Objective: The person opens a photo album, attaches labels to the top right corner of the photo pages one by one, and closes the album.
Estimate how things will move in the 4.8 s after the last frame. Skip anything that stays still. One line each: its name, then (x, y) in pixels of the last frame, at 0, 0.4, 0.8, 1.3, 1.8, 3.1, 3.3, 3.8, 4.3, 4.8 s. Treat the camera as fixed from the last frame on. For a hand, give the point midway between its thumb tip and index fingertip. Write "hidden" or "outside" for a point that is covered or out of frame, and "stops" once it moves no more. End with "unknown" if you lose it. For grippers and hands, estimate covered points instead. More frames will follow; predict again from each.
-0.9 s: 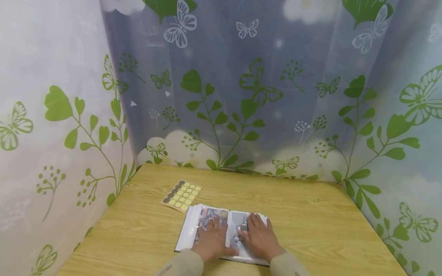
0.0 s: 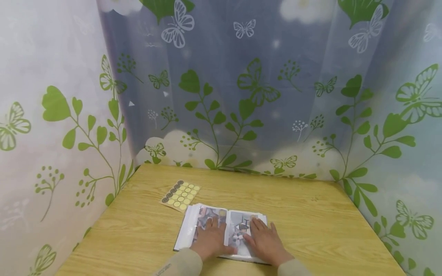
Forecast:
right hand: (246, 223) (248, 220) (244, 217) (243, 220) (245, 221) (259, 221) (259, 219) (263, 214) (260, 215) (257, 220)

